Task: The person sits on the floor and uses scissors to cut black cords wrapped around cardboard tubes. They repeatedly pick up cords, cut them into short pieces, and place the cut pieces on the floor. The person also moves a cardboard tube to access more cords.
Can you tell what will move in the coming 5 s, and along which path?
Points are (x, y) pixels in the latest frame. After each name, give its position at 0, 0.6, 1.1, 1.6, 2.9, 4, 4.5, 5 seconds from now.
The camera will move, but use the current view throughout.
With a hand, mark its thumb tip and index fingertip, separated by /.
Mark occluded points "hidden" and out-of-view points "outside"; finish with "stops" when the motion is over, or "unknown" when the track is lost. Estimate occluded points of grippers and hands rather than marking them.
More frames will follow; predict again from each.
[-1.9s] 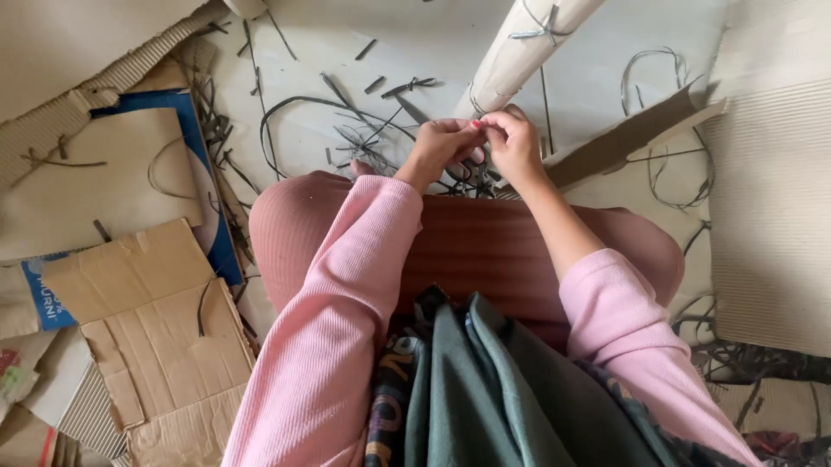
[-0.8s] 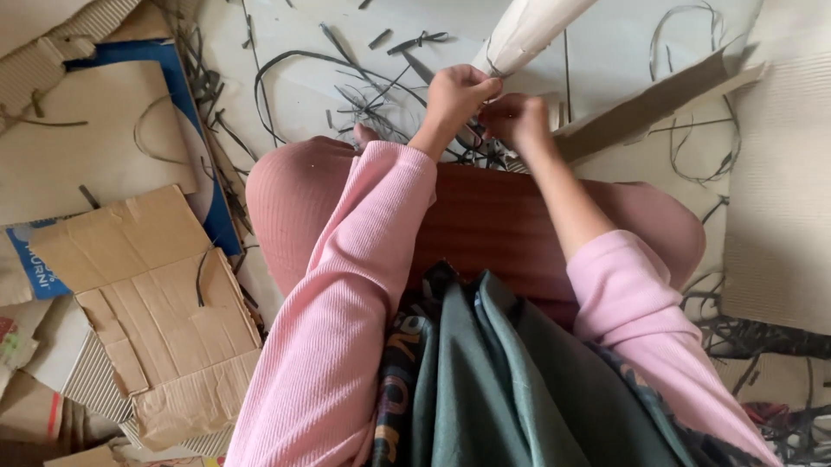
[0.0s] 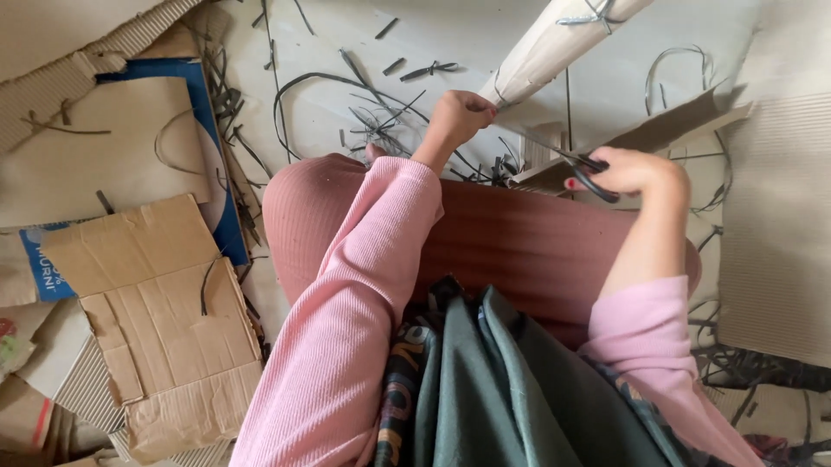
metal scissors with dark handles: (561, 154) (546, 150) (550, 164) (530, 153) hidden (545, 173) stops
curved black cord: (318, 75) (318, 75) (318, 75) (318, 75) (437, 75) (441, 105) stops
flat black cord: hidden hidden hidden hidden hidden hidden (780, 433) (701, 401)
left hand: (493, 116)/(496, 114) (492, 123)/(498, 113) (454, 120)/(450, 102) (496, 246)/(495, 247) (422, 47)/(441, 49) (479, 216)/(476, 200) (503, 227)/(492, 217) (530, 234)/(511, 243)
right hand: (569, 178)/(576, 196) (540, 172)/(562, 180) (549, 175)/(568, 186) (541, 171)/(558, 175) (520, 202)/(507, 204) (605, 169)/(597, 169) (692, 316)/(701, 306) (678, 354)/(682, 342)

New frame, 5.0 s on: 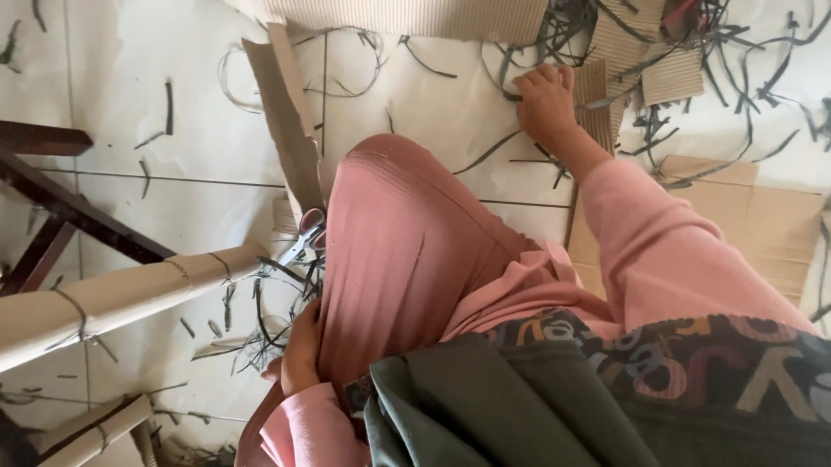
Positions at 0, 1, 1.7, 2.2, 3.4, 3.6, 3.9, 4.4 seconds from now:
flat black cord: (571, 105) (601, 122) (258, 419) (243, 462) (281, 375) (268, 297) (327, 290) hidden
left hand: (314, 303)/(335, 302) (287, 290)/(274, 270) (211, 394)/(240, 372) outside/(182, 446) outside/(213, 425) (265, 432)/(242, 360) (309, 352)/(310, 339) (316, 301)/(296, 286)
right hand: (532, 98)/(520, 89) (686, 25)/(616, 16) (361, 292)/(361, 286) (395, 201)/(380, 200) outside/(306, 450) (195, 440)/(252, 417) (336, 342)/(352, 296) unknown

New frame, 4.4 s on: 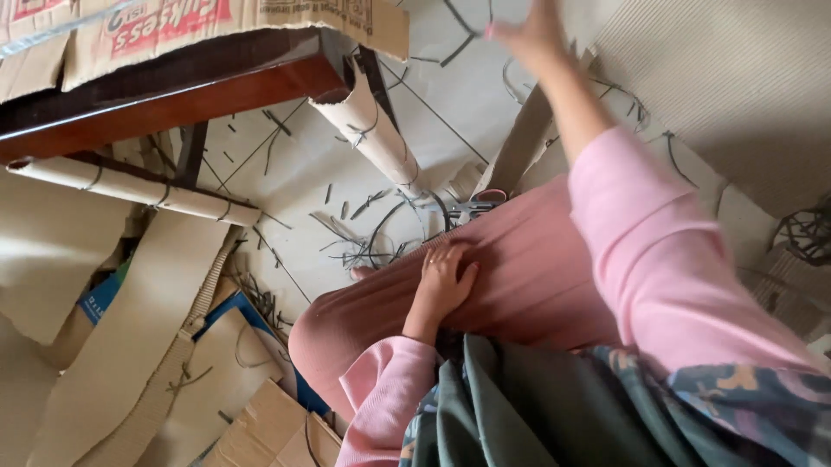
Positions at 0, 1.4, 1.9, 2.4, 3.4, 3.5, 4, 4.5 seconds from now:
large corrugated cardboard sheet: (721, 91) hidden (688, 62) outside hidden hidden hidden hidden
thin black cord: hidden hidden hidden hidden (676, 115) (670, 112) (621, 129) (440, 232)
left hand: (473, 266)/(469, 243) (473, 267)/(466, 278) (473, 268)/(465, 275) (472, 265)/(461, 271) (475, 264)/(468, 270) (474, 263)/(469, 269) (478, 261)/(469, 263) (431, 230)/(438, 212)

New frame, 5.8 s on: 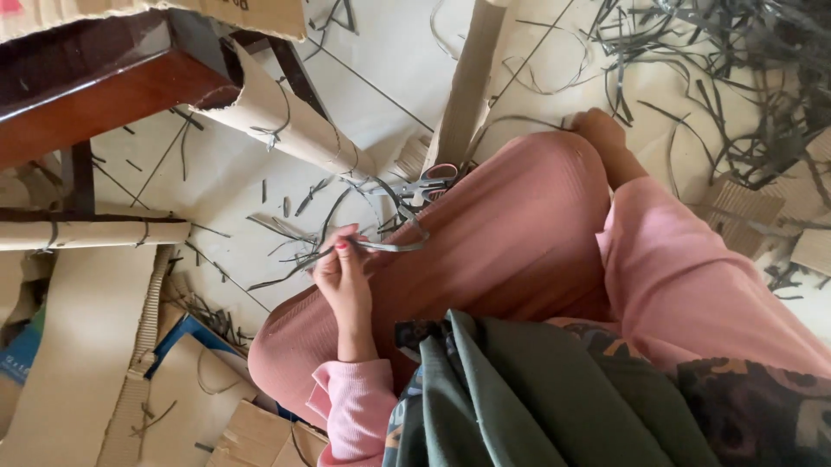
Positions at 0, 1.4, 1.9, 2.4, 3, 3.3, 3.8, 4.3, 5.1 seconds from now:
thin black cord: (357, 244) (354, 85) stops
long black cord: hidden hidden (673, 12) (666, 9) (432, 225) (403, 222) (499, 262) (561, 245) (555, 232)
left hand: (343, 240)/(353, 229) (449, 227)/(447, 211) (445, 221)/(448, 207) (445, 216)/(449, 204) (414, 236)/(433, 247) (388, 235)/(415, 245) (466, 259)/(466, 261) (543, 272)/(530, 263) (492, 275)/(515, 236)
right hand: (576, 130)/(581, 137) (507, 122)/(500, 109) (649, 34)/(652, 25) (632, 50)/(642, 29) (468, 256)/(459, 245) (528, 199)/(516, 190) (476, 297)/(450, 229) (593, 205)/(561, 217) (511, 199)/(496, 236)

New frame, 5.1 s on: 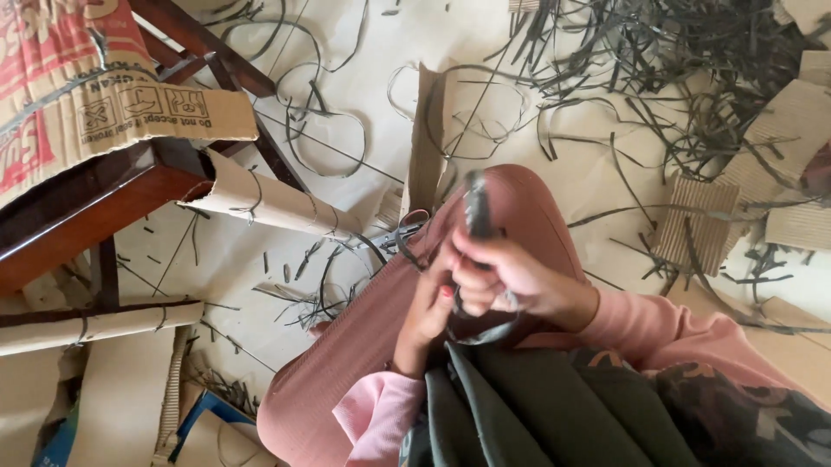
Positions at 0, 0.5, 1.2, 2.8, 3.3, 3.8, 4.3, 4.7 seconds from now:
long black cord: (480, 246) (505, 240) (570, 163) (487, 45) (341, 103) (305, 66) stops
left hand: (440, 294)/(467, 259) (446, 291)/(452, 298) (457, 278)/(455, 280) (426, 270)/(421, 245) (413, 259)/(419, 250) (420, 266)/(425, 251) (423, 264)/(427, 250) (425, 260)/(427, 247)
right hand: (462, 228)/(454, 262) (496, 226)/(497, 227) (533, 162)/(522, 193) (386, 94)/(393, 105) (381, 91)/(378, 73) (591, 108)/(584, 106) (608, 98)/(600, 68) (564, 127)/(561, 131)

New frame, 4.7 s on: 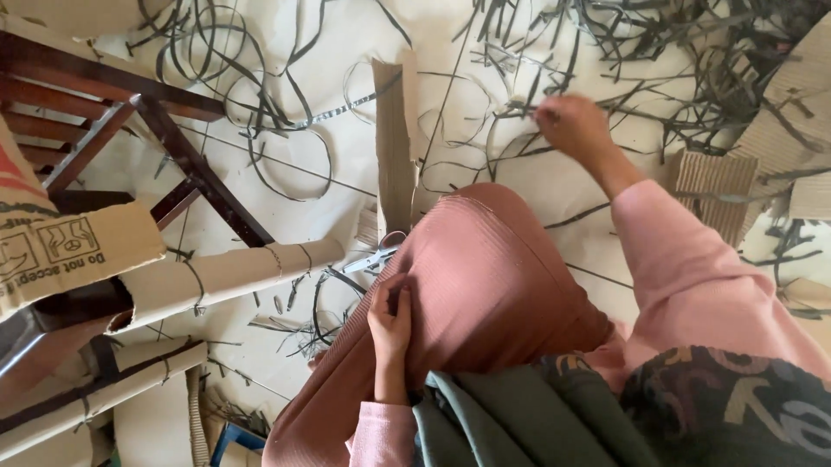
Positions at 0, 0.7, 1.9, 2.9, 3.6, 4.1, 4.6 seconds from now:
grey-black cord strip: (532, 112) (611, 26) (401, 81) (231, 382) (210, 372) (202, 353) (258, 324)
left hand: (403, 291)/(405, 276) (402, 291)/(405, 276) (394, 305)/(375, 286) (211, 405)/(231, 388) (251, 395)/(281, 379) (183, 426)/(196, 410) (215, 400)/(233, 383)
right hand: (543, 110)/(541, 114) (609, 29)/(613, 12) (430, 82)/(392, 85) (379, 257)/(355, 189) (188, 384)/(182, 392) (287, 203)/(283, 202) (270, 274)/(288, 265)

